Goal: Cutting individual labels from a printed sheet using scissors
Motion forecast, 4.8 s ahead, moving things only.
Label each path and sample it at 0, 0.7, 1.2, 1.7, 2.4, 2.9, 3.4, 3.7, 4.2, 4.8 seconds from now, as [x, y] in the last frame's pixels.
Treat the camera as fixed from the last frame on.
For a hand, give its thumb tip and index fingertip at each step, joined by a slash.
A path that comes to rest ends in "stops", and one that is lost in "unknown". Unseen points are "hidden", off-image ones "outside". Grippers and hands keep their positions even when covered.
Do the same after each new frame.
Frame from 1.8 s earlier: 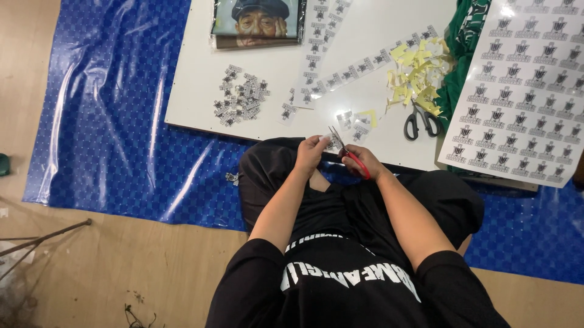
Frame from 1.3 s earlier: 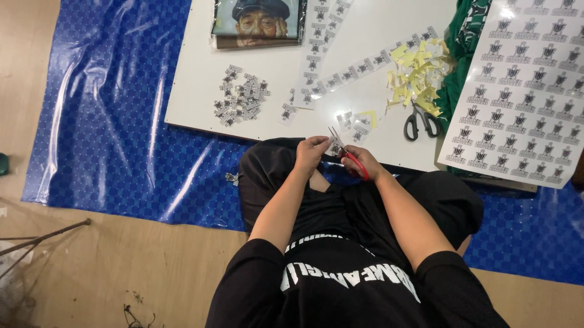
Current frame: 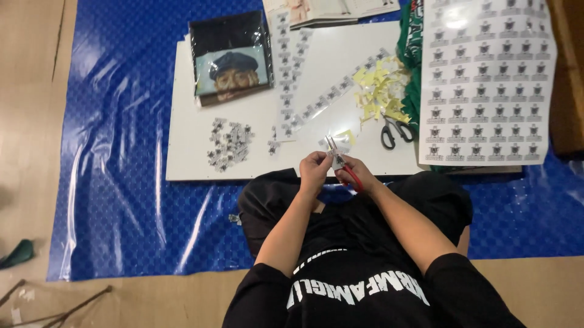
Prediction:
small printed label piece: [335, 163] [339, 162] [338, 158] [336, 154] [337, 148] stops
left hand: [331, 156]/[331, 158] [338, 155]/[336, 155] [333, 153]/[334, 152] [333, 146]/[328, 135] [336, 151]/[324, 133] [335, 153]/[323, 135] [338, 154]/[325, 136] stops

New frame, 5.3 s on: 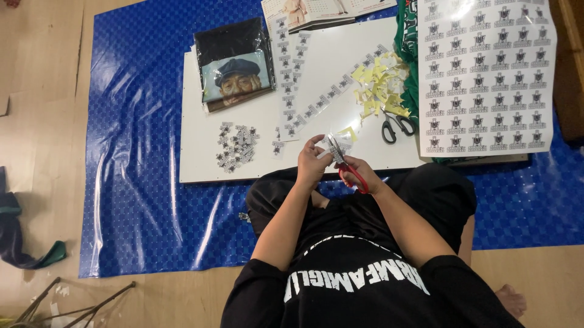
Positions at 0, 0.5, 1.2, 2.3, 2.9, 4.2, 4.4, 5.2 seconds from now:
left hand: [330, 157]/[322, 137] [329, 155]/[320, 135] [329, 157]/[321, 137] [331, 159]/[323, 137] [332, 159]/[323, 137] [334, 162]/[325, 137] [335, 162]/[326, 137] [329, 151]/[312, 129]

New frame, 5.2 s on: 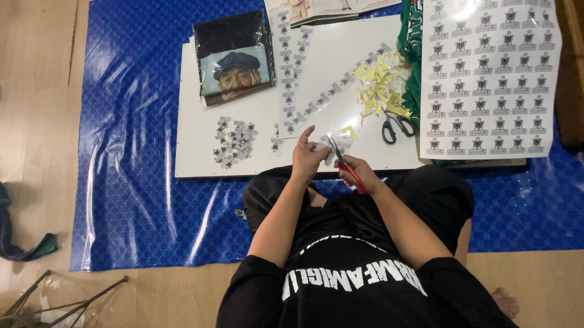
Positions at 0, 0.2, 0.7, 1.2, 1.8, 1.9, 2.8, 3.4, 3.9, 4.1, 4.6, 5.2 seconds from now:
left hand: [329, 150]/[312, 127] [314, 137]/[304, 132] [327, 148]/[328, 152] [325, 152]/[323, 156] [327, 150]/[325, 156] [329, 150]/[328, 157] [329, 156]/[325, 162] [331, 157]/[323, 164] [330, 157]/[323, 164] [330, 156]/[322, 164] [333, 156]/[330, 162] [334, 156]/[331, 162]

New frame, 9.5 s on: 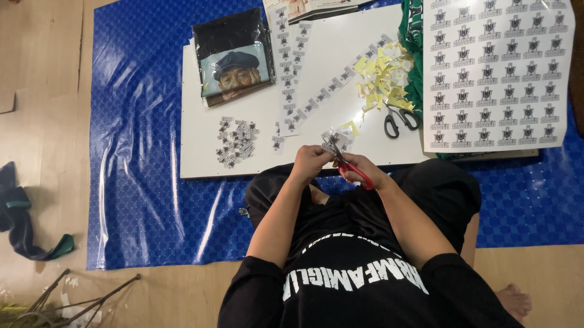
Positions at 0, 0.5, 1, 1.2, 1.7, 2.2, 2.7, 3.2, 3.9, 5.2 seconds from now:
left hand: [330, 156]/[331, 158] [330, 154]/[327, 158] [330, 153]/[329, 157] [332, 155]/[330, 163] [336, 155]/[336, 155] [342, 157]/[340, 155] [343, 158]/[342, 156] [345, 161]/[344, 157] [338, 161]/[337, 159] [332, 152]/[331, 158]

